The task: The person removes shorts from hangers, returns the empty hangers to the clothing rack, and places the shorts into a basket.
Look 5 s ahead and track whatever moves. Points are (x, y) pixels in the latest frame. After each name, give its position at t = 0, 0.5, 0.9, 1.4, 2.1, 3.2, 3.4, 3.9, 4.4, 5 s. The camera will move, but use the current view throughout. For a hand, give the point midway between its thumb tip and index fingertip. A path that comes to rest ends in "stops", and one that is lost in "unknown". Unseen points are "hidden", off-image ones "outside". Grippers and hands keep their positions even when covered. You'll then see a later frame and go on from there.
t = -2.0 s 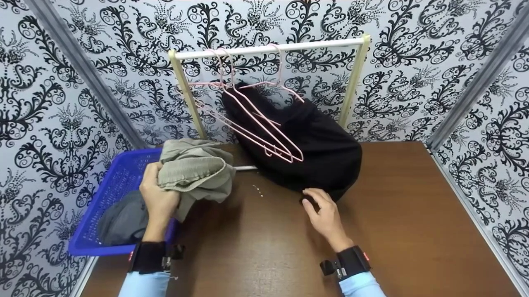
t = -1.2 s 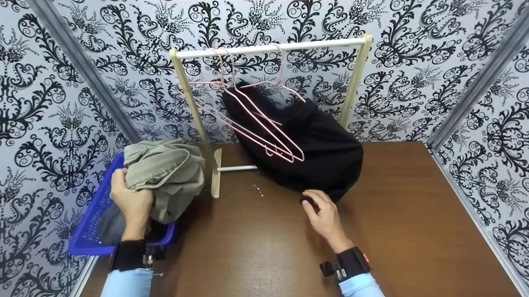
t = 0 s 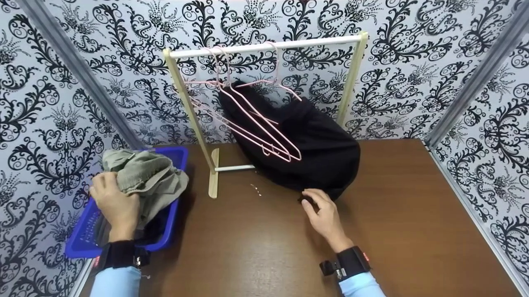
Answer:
khaki shorts: (147, 181) (155, 182) (156, 188) (154, 191) (154, 193) (147, 198) stops
left hand: (123, 188) (142, 185) (153, 195) (160, 202) (161, 206) (194, 177) (206, 176) (223, 176) (237, 178) (247, 172)
right hand: (305, 198) (306, 199) (304, 198) (302, 199) (301, 198) (312, 192) (313, 191) (316, 185) (317, 181) (321, 168)

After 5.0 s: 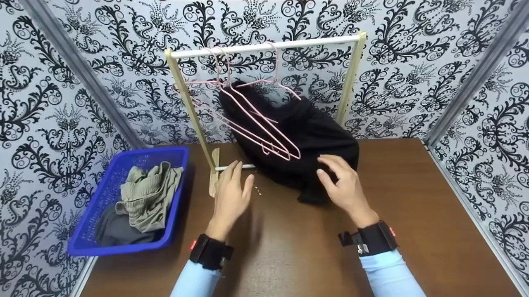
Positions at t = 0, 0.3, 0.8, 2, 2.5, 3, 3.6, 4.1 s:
left hand: (247, 170) (251, 166) (254, 162) (255, 159) (256, 160) stops
right hand: (320, 167) (322, 158) (325, 143) (332, 124) (330, 129) (337, 128) (343, 124) (348, 121)

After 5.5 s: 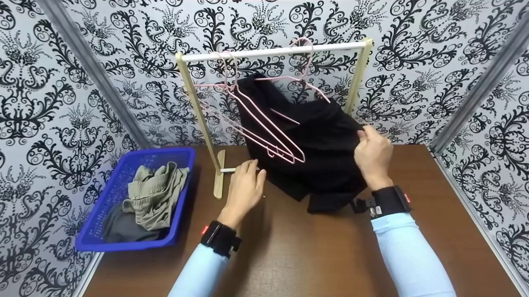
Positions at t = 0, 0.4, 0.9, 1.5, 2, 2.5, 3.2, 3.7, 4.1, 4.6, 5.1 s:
black shorts: (308, 148) (309, 150) (306, 157) (306, 163) (304, 169) (303, 175) (298, 181) (296, 188) (296, 192) (295, 196) (294, 200)
pink hanger: (297, 92) (297, 96) (295, 110) (297, 120) (299, 128) (300, 137) (301, 152) (296, 167) (291, 174) (288, 184) (286, 192)
left hand: (262, 167) (262, 168) (260, 169) (259, 170) (257, 172) (255, 175) (255, 177) (253, 177) (251, 179) (250, 181) (249, 184)
right hand: (361, 135) (360, 140) (358, 149) (357, 159) (356, 169) (356, 180) (352, 194) (348, 202) (347, 209) (344, 213) (344, 220)

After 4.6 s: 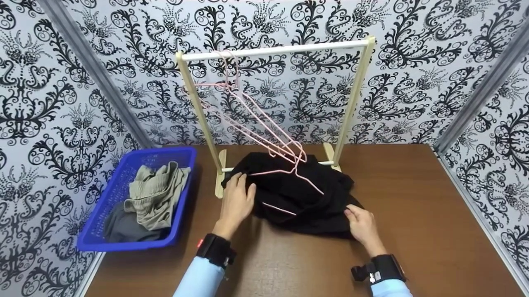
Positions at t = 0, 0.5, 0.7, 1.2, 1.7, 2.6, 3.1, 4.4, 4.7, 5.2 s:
pink hanger: (289, 184) (288, 192) (286, 196) (284, 199) (282, 201) (281, 199) (284, 199) (289, 191) stops
left hand: (251, 181) (250, 184) (250, 185) (249, 187) (248, 188) (244, 188) (237, 185) (228, 181) (230, 181) (234, 177)
right hand: (346, 214) (346, 220) (347, 222) (346, 224) (343, 226) (343, 220) (347, 220) (349, 220) (353, 225) (354, 226)

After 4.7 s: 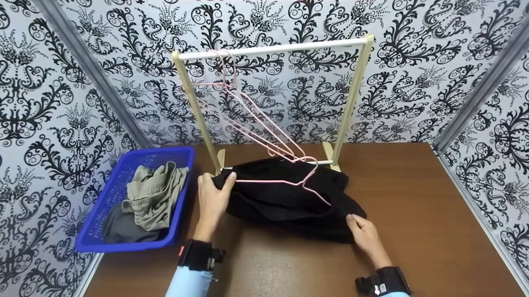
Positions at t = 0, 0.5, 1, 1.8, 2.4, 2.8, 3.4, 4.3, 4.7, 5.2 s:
left hand: (228, 181) (233, 177) (231, 176) (223, 181) (219, 182) (217, 180) (215, 175) (210, 179) (215, 178) (218, 182)

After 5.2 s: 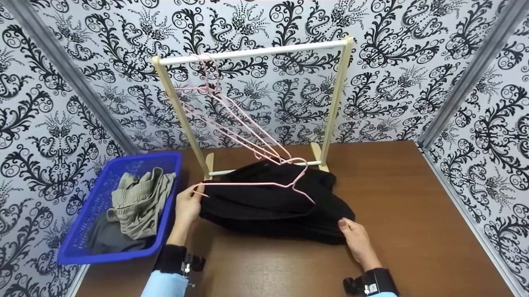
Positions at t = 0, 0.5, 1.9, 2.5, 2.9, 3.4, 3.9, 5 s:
left hand: (205, 187) (208, 192) (217, 195) (218, 197) (218, 197) (220, 197) (217, 193) (215, 197)

